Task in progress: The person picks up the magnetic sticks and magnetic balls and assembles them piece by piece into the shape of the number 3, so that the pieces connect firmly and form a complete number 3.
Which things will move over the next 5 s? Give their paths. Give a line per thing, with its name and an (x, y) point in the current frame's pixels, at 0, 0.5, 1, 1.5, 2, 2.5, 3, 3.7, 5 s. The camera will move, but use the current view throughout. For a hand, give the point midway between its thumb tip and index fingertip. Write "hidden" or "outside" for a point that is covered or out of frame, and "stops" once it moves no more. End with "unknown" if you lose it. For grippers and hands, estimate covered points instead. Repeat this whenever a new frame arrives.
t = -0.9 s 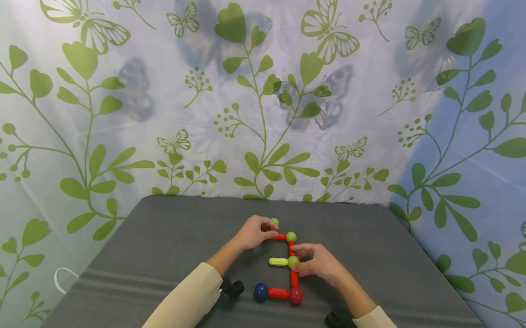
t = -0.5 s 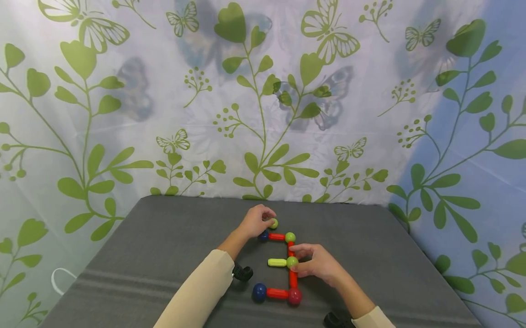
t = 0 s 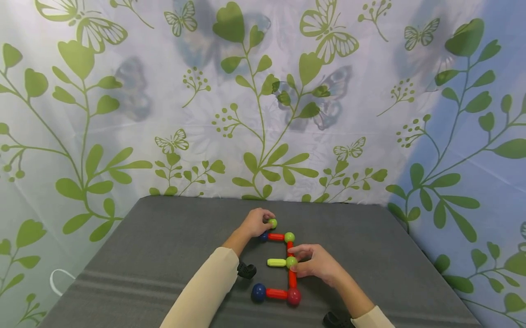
green magnetic ball: (272, 223) (270, 224) (266, 221) (260, 228) (256, 247) (258, 259) (261, 259) (257, 250) (256, 245)
magnetic stick and ball assembly: (283, 263) (283, 263) (283, 263) (283, 262) (283, 263) (283, 263) (283, 262) (278, 255) (276, 249)
left hand: (277, 223) (275, 224) (273, 221) (265, 229) (262, 249) (263, 261) (266, 261) (264, 253) (261, 247)
right hand: (294, 262) (293, 262) (293, 260) (293, 261) (293, 261) (293, 261) (293, 261) (288, 254) (286, 246)

